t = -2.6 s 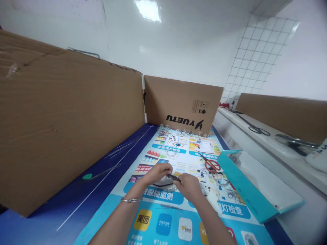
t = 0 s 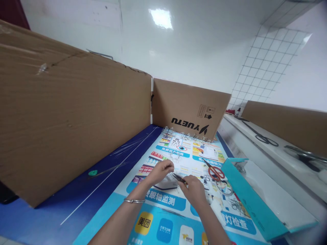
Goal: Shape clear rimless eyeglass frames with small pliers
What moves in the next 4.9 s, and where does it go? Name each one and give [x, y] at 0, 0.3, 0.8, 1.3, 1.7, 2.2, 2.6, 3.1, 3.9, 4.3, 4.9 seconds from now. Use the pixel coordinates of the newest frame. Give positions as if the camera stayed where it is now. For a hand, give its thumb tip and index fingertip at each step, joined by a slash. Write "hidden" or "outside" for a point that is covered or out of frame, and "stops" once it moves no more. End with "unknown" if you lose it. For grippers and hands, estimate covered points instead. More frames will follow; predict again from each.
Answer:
small pliers with yellow handles: [181, 180] [181, 180] [181, 180] [181, 180] [181, 180] [181, 180] [181, 180] [181, 181] [184, 170] [188, 170] [189, 169]
clear rimless eyeglasses with dark temple tips: [170, 180] [170, 180] [170, 180] [170, 180] [170, 180] [170, 180] [170, 180] [170, 180] [178, 172] [180, 171] [180, 171]
left hand: [173, 169]/[174, 170] [175, 170]/[176, 172] [175, 170]/[176, 172] [175, 169]/[176, 171] [175, 169]/[176, 171] [175, 169]/[176, 171] [175, 169]/[175, 171] [175, 169]/[175, 171] [175, 161]/[175, 163] [177, 163]/[177, 165] [179, 166]/[179, 167]
right hand: [181, 182]/[184, 181] [181, 182]/[183, 181] [181, 182]/[182, 182] [181, 182]/[182, 182] [181, 182]/[182, 183] [181, 182]/[182, 183] [181, 182]/[182, 184] [181, 182]/[182, 183] [184, 174]/[181, 180] [188, 171]/[184, 176] [188, 172]/[185, 173]

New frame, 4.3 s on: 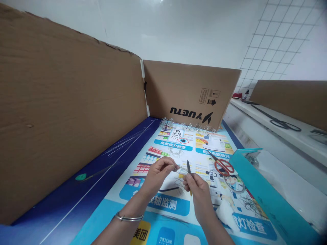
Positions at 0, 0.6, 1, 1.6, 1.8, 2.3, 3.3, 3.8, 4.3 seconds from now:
small pliers with yellow handles: [190, 172] [191, 171] [189, 171] [190, 175] [191, 175] [195, 174] [196, 177] stops
clear rimless eyeglasses with dark temple tips: [179, 176] [179, 176] [177, 177] [177, 179] [177, 180] [180, 180] [181, 185] [181, 187] [179, 187]
left hand: [173, 165]/[174, 168] [177, 170]/[177, 171] [173, 165]/[173, 167] [172, 164]/[171, 166] [173, 166]/[174, 168] [175, 168]/[175, 170] [181, 173]/[180, 176] [178, 183]/[181, 183] [176, 175]/[178, 178]
right hand: [189, 175]/[185, 180] [190, 175]/[186, 177] [188, 175]/[184, 177] [187, 177]/[185, 178] [187, 177]/[185, 181] [191, 176]/[188, 174] [191, 180]/[190, 179] [191, 180]/[191, 179] [189, 182]/[188, 180]

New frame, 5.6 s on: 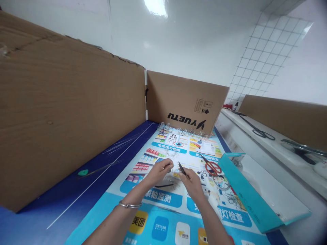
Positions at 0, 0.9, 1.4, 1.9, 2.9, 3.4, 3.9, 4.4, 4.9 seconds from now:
small pliers with yellow handles: [183, 171] [179, 177] stops
right hand: [182, 173]/[179, 169] [179, 181]/[178, 175] stops

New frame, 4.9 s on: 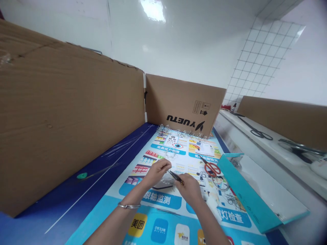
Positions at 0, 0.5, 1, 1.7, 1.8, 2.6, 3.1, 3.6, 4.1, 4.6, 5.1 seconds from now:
small pliers with yellow handles: [178, 178] [179, 177] [179, 178] [179, 178] [179, 178] [179, 177] [180, 177] [176, 182] [182, 176] [185, 173] [182, 175]
clear rimless eyeglasses with dark temple tips: [167, 178] [167, 178] [168, 178] [170, 179] [170, 179] [171, 178] [171, 178] [166, 176] [168, 178] [172, 179] [173, 181]
left hand: [170, 166]/[171, 169] [170, 166]/[171, 169] [171, 167]/[173, 169] [172, 167]/[173, 170] [172, 167]/[173, 170] [172, 168]/[174, 170] [172, 168]/[174, 169] [166, 161]/[167, 163] [167, 162]/[168, 165] [173, 168]/[172, 171] [175, 171]/[174, 175]
right hand: [177, 181]/[177, 179] [178, 180]/[180, 178] [179, 179]/[181, 180] [179, 180]/[182, 181] [179, 180]/[181, 181] [180, 179]/[182, 180] [180, 179]/[181, 180] [180, 186]/[181, 185] [182, 178]/[182, 181] [184, 174]/[184, 178] [182, 176]/[182, 179]

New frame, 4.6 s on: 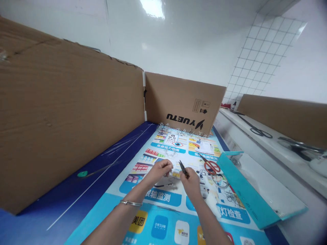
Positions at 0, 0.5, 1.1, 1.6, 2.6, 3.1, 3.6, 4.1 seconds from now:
small pliers with yellow handles: [184, 171] [182, 173] [183, 173] [182, 173] [178, 176] stops
left hand: [172, 166]/[172, 169] [175, 169]/[174, 172] [176, 173]/[176, 176] [175, 172]/[174, 175] [172, 171]/[170, 174] [172, 169]/[171, 172] [172, 166]/[171, 169] [171, 165]/[171, 168]
right hand: [184, 172]/[183, 176] [182, 174]/[182, 177] [182, 174]/[181, 177] [181, 175]/[181, 178] [176, 179]/[178, 184] stops

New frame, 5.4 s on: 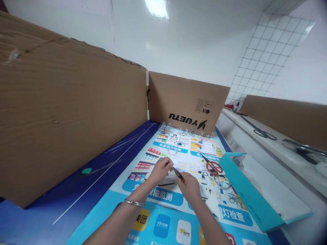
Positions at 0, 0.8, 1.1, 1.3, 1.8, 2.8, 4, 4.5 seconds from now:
left hand: [172, 164]/[173, 167] [174, 169]/[176, 170] [175, 168]/[176, 171] [175, 170]/[176, 171] [175, 170]/[175, 171] [172, 166]/[172, 167] stops

